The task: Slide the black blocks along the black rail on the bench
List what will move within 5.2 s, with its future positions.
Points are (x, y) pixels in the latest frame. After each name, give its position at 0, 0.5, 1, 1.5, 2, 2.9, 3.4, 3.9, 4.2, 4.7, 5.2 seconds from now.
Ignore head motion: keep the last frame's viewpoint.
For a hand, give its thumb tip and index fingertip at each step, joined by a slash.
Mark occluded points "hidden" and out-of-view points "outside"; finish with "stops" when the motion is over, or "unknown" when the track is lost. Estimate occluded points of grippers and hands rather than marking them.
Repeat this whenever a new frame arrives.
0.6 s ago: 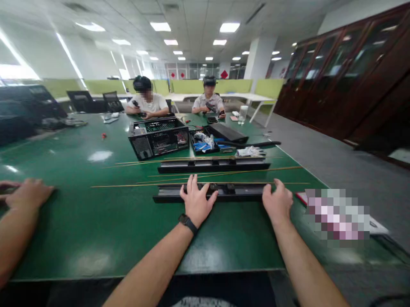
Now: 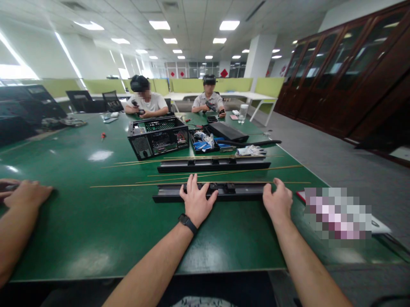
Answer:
thin brass rod: (200, 184) (200, 184) (193, 184) (188, 184) (187, 184) (195, 184) (197, 184) (196, 184) (192, 184) (181, 184) (189, 184)
right hand: (269, 184)/(274, 179) (268, 184)/(272, 179) (263, 185)/(262, 181) (258, 186)/(257, 181) (259, 186)/(257, 181) (269, 186)/(269, 180) (271, 186)/(272, 180) (270, 186)/(271, 180) (265, 186)/(265, 181) (251, 189)/(249, 182) (263, 186)/(261, 180)

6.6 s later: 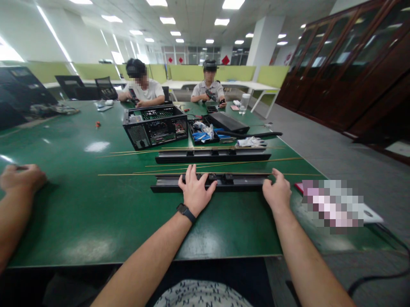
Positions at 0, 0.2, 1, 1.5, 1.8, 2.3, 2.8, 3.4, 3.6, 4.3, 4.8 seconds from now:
thin brass rod: (209, 174) (209, 173) (218, 174) (225, 174) (230, 174) (229, 174) (240, 174) (242, 174) stops
right hand: (267, 180)/(272, 169) (268, 180)/(271, 170) (270, 180)/(274, 170) (273, 180)/(280, 171) (279, 179)/(288, 172) (270, 175)/(273, 170) (276, 175)/(283, 172) (283, 175)/(293, 172) (285, 175)/(295, 172) (292, 175)/(305, 173) (293, 176)/(306, 174)

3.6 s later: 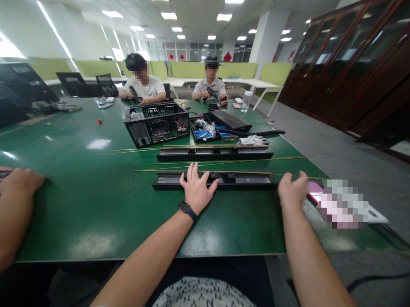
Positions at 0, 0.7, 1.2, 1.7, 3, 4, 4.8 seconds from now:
right hand: (288, 174)/(299, 171) (295, 174)/(308, 172) (296, 175)/(309, 173) (295, 174)/(310, 171) (286, 172)/(295, 170) (301, 173)/(313, 171) (308, 173)/(311, 170)

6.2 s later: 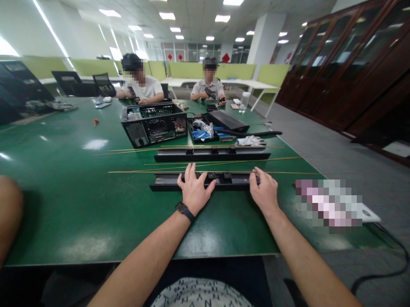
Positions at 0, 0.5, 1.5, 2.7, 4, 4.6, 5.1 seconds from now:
thin brass rod: (217, 172) (208, 172) (205, 172) (206, 172) (235, 172) (215, 172) (202, 172)
right hand: (252, 174)/(253, 168) (248, 177)/(248, 170) (252, 176)/(252, 169) (253, 175)/(251, 171) (279, 174)/(289, 171) (264, 174)/(262, 171) (247, 179)/(247, 170)

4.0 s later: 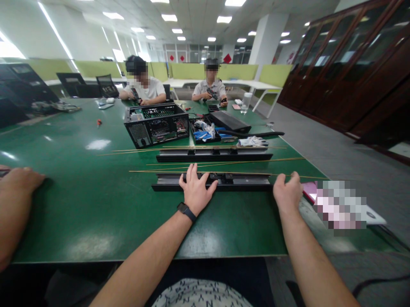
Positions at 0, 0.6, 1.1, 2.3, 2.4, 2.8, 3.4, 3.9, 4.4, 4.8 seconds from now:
thin brass rod: (237, 173) (216, 173) (204, 173) (232, 173) (234, 173) (233, 173) (211, 173) (201, 173) (201, 173) (209, 173)
right hand: (281, 175)/(291, 172) (266, 175)/(264, 172) (248, 180)/(249, 171) (279, 174)/(283, 170) (280, 174)/(287, 170) (282, 174)/(285, 171) (258, 176)/(258, 171) (244, 182)/(246, 170) (247, 179)/(246, 171) (259, 175)/(257, 171)

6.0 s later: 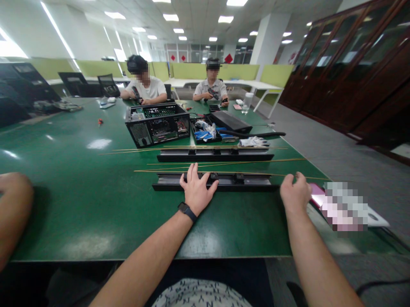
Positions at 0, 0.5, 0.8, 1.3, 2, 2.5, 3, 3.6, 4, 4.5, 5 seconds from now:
thin brass rod: (242, 173) (236, 173) (231, 173) (221, 171) (200, 171) (198, 171) (197, 171) (199, 171) (206, 172) (208, 173) (199, 172)
small black block: (240, 177) (240, 177) (238, 178) (231, 175) (218, 175) (220, 175) stops
left hand: (216, 181)/(210, 175) (215, 182)/(209, 175) (214, 181)/(208, 175) (210, 180)/(205, 174) (210, 179)/(205, 174) (211, 180)/(207, 175) (212, 180)/(208, 174) (198, 171)/(198, 168) (197, 174)/(204, 169) (194, 172)/(201, 171) (182, 172)/(187, 173)
right hand: (290, 175)/(296, 172) (283, 174)/(286, 171) (278, 174)/(281, 172) (265, 175)/(267, 170) (241, 178)/(244, 169) (238, 179)/(239, 169) (237, 180)/(238, 169) (209, 178)/(211, 167) (217, 179)/(219, 172) (219, 179)/(221, 171) (221, 178)/(223, 170)

